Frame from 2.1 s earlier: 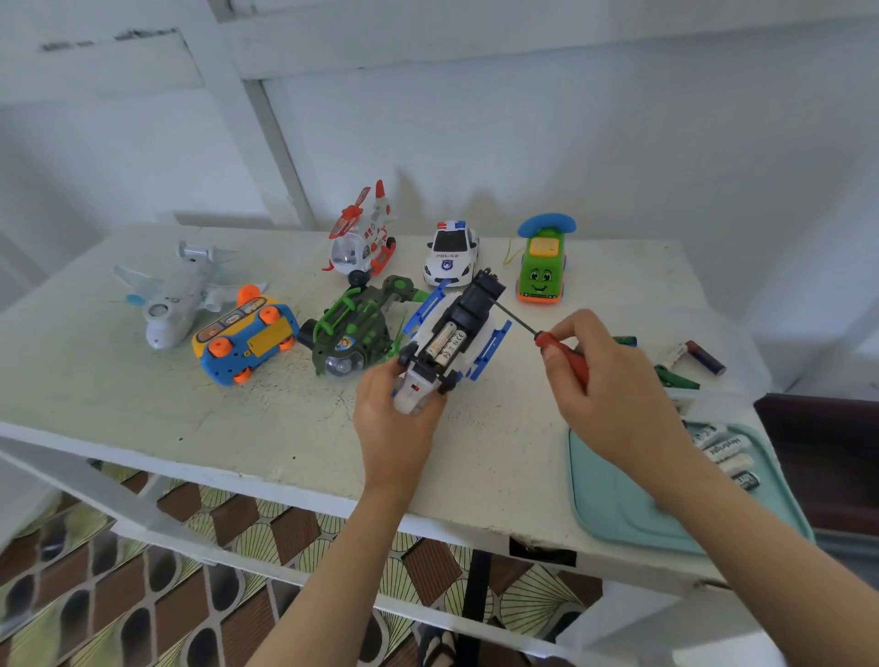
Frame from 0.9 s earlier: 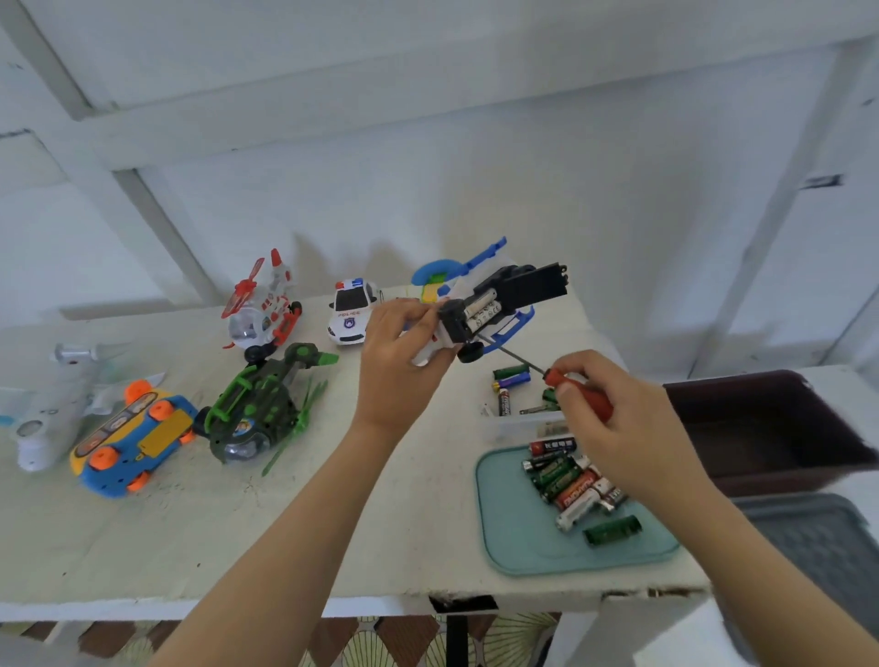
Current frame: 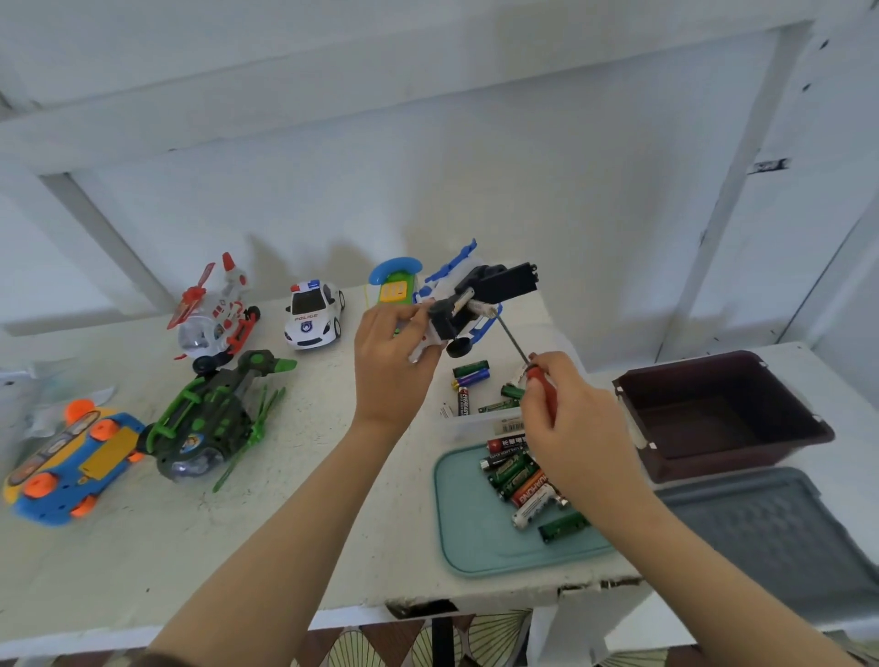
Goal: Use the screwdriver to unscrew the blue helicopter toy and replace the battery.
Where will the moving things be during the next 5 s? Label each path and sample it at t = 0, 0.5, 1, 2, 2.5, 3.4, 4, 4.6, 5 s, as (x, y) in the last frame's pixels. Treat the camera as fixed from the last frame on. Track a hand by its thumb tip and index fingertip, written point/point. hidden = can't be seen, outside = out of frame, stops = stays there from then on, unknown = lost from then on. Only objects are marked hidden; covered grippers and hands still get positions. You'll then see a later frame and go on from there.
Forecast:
red-handled screwdriver: (534, 373) (544, 349) (546, 346) (510, 356) (501, 364) (500, 365) (505, 354) (498, 351) (502, 359)
white battery: (481, 308) (514, 370) stops
white battery: (463, 298) (459, 309) (457, 317) (463, 406) stops
left hand: (431, 328)/(422, 310) (429, 335)/(418, 316) (421, 336)/(408, 319) (416, 338)/(409, 308) (413, 332)/(404, 310) (407, 341)/(410, 310) (412, 336)/(420, 311) (413, 335)/(421, 316) (415, 339)/(422, 319)
right hand: (531, 378)/(526, 381) (543, 348)/(531, 348) (546, 347)/(528, 342) (506, 347)/(490, 353) (497, 355)/(482, 359) (500, 356)/(486, 370) (506, 337)/(508, 362) (499, 324)/(513, 351) (498, 344)/(504, 371)

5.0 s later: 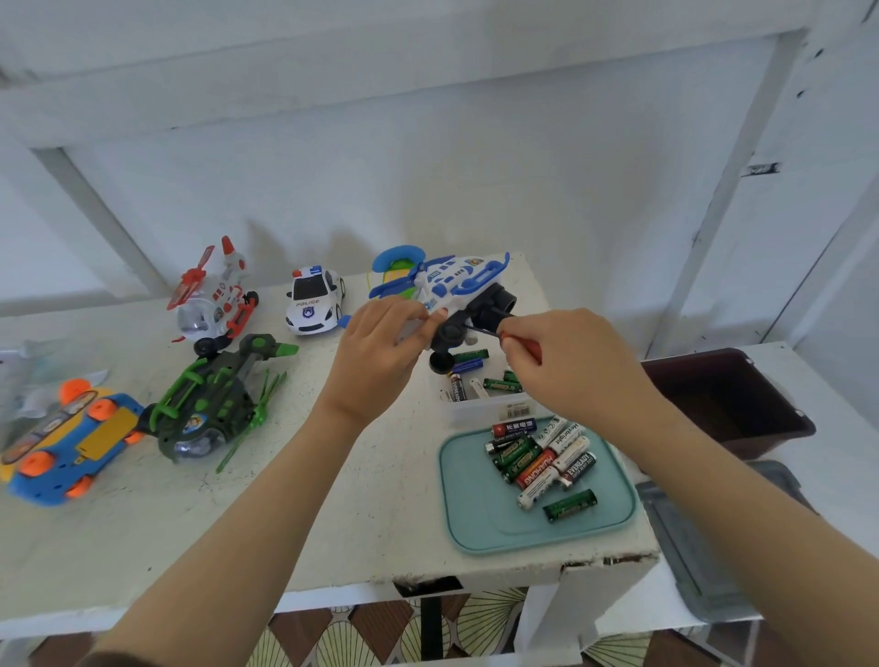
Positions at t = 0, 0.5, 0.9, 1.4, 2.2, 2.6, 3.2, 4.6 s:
blue and white toy helicopter: (450, 294) (429, 308) (369, 320) (334, 409) (351, 427) (336, 413) (326, 412) (329, 411)
red-handled screwdriver: (516, 340) (518, 337) (467, 456) (457, 492) stops
dark battery: (504, 443) (504, 443) hidden hidden (424, 431) (346, 443) hidden hidden
left hand: (424, 323)/(433, 303) (401, 327)/(391, 306) (373, 357)/(346, 352) (333, 450)/(306, 437) (331, 464)/(303, 440) (318, 449)/(295, 413) (310, 452)/(294, 422) (302, 452)/(293, 423)
right hand: (510, 327)/(514, 354) (516, 329)/(518, 361) (462, 447)/(489, 460) (485, 431)/(474, 426) (419, 425)/(424, 417) (336, 434)/(338, 425) (331, 437)/(317, 433) (333, 453)/(329, 450)

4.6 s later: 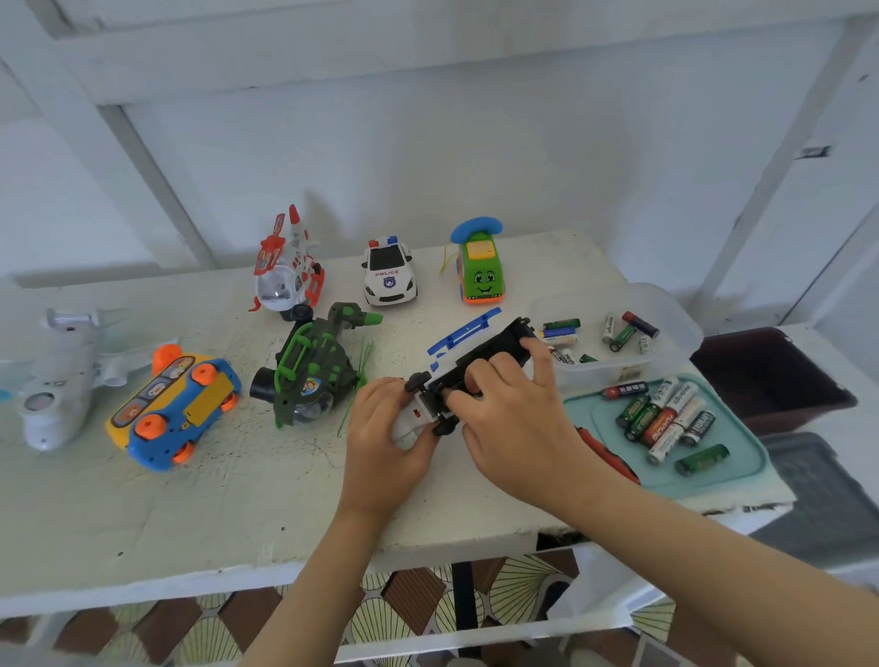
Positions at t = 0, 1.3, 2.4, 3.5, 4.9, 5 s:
blue and white toy helicopter: (459, 371) (462, 379) (449, 371) (458, 380) (445, 384) (444, 384)
red and black battery: (626, 391) hidden (442, 384) (461, 385) (455, 391) (455, 392)
green battery: (632, 411) hidden hidden hidden (461, 357) (447, 374)
right hand: (477, 411)/(468, 408) (617, 365)/(624, 396) (429, 386)/(444, 375) (571, 392)/(588, 403) (463, 354)/(464, 336) (455, 354)/(466, 352)

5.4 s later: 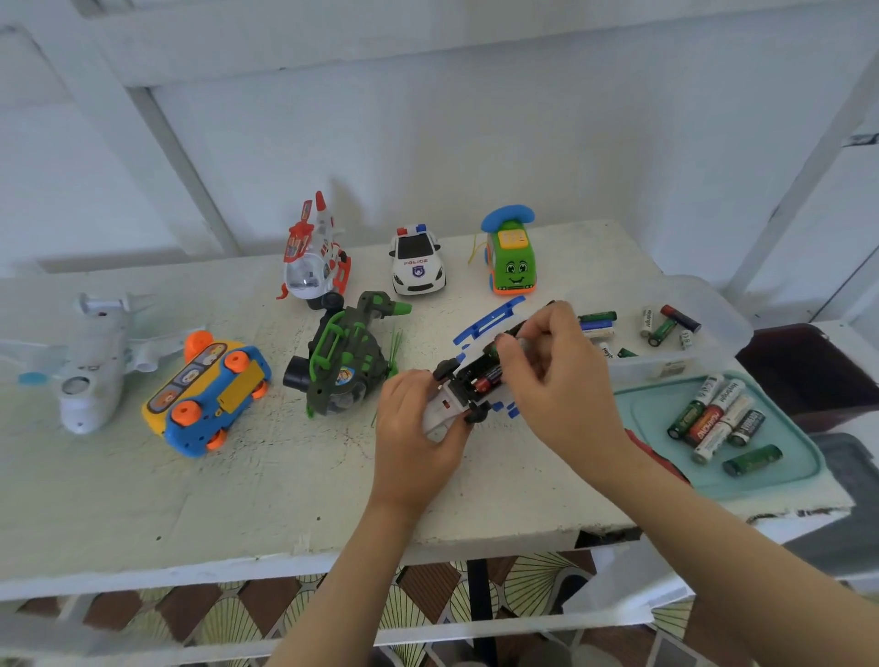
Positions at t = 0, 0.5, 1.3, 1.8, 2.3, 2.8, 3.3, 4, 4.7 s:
red-handled screwdriver: (646, 448) (646, 448) (646, 448) (646, 448) (646, 448) (646, 448) (646, 448) (628, 439) (518, 308)
green battery: (494, 351) (486, 335) (486, 347) (478, 359) (476, 356) (471, 360) hidden hidden hidden
right hand: (498, 337)/(519, 343) (490, 340)/(469, 310) (486, 351)/(487, 331) (505, 380)/(504, 337) (540, 381)/(526, 353) (496, 353)/(489, 329) (505, 386)/(478, 360) (626, 421)/(648, 433) (522, 302)/(537, 244)

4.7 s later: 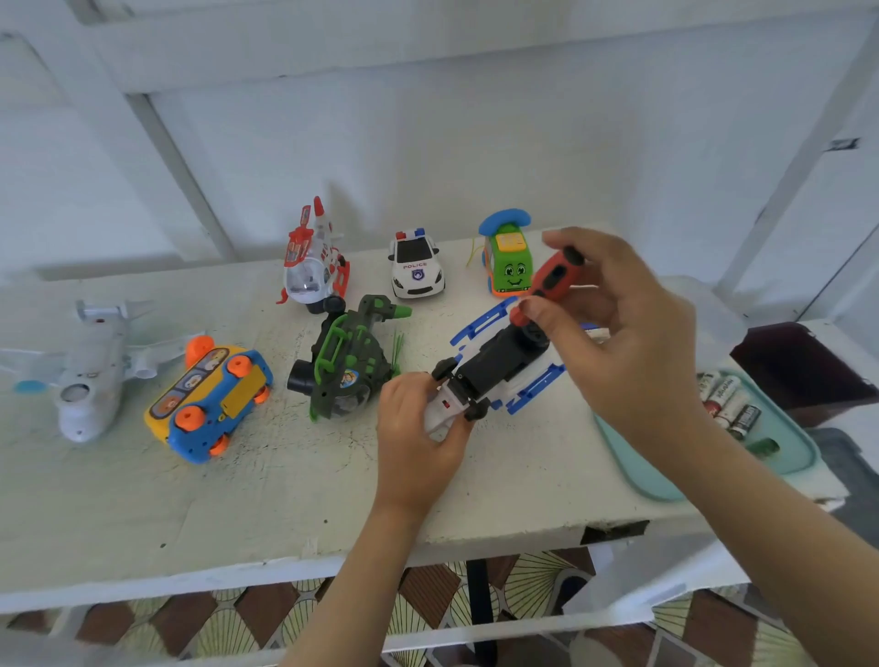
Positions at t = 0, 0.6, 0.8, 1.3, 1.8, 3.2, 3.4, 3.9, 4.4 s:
red-handled screwdriver: (530, 304) (499, 319) (496, 321) (478, 330) (481, 322) (466, 310) (466, 311) (457, 319) (467, 319)
left hand: (470, 400)/(444, 385) (471, 400)/(446, 386) (470, 400)/(444, 384) (469, 400)/(444, 385) (468, 400)/(443, 383) (472, 397)/(436, 345) stops
right hand: (529, 300)/(544, 243) (504, 317)/(511, 266) (504, 314)/(511, 265) (490, 331)/(475, 267) (508, 280)/(477, 233) (466, 258)/(434, 216) (447, 268)/(436, 220) (432, 285)/(419, 255) (444, 271)/(426, 230)

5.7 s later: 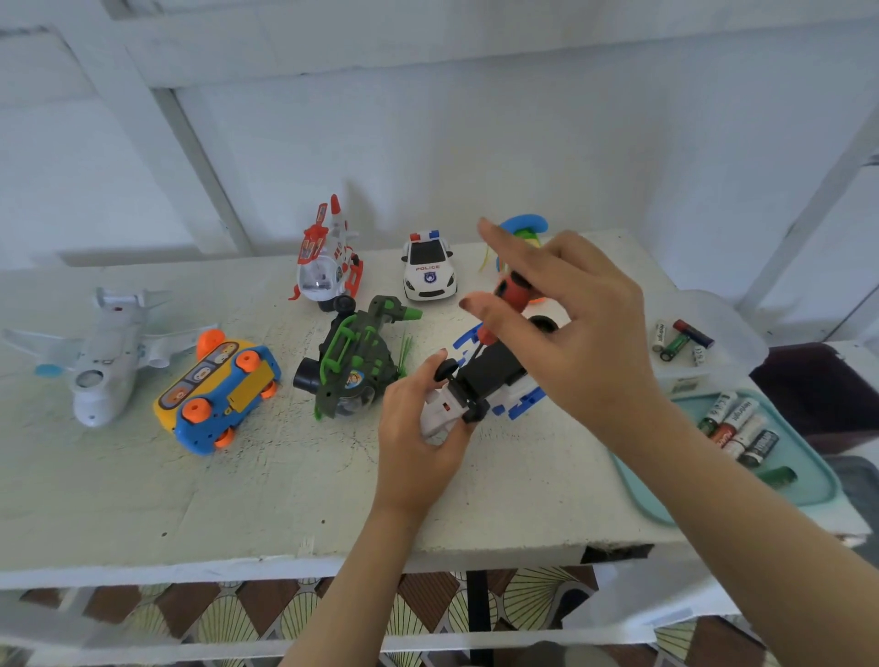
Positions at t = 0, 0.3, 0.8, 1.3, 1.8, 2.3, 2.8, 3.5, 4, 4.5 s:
red-handled screwdriver: (490, 329) (483, 329) (482, 327) (489, 326) (495, 337) (492, 332) (490, 329) (601, 296) (594, 405) (585, 419)
left hand: (469, 410)/(437, 351) (472, 407)/(437, 349) (472, 407)/(436, 350) (473, 407)/(437, 350) (469, 408)/(437, 350) (469, 409)/(438, 353) (473, 407)/(439, 350) (472, 413)/(441, 353) (474, 414)/(439, 355) (483, 412)/(451, 392)
right hand: (477, 283)/(489, 215) (503, 271)/(485, 202) (493, 273)/(465, 217) (493, 298)/(482, 210) (485, 294)/(474, 235) (484, 287)/(471, 229) (494, 295)/(472, 226) (625, 298)/(637, 286) (598, 419)/(604, 402) (586, 427)/(586, 421)

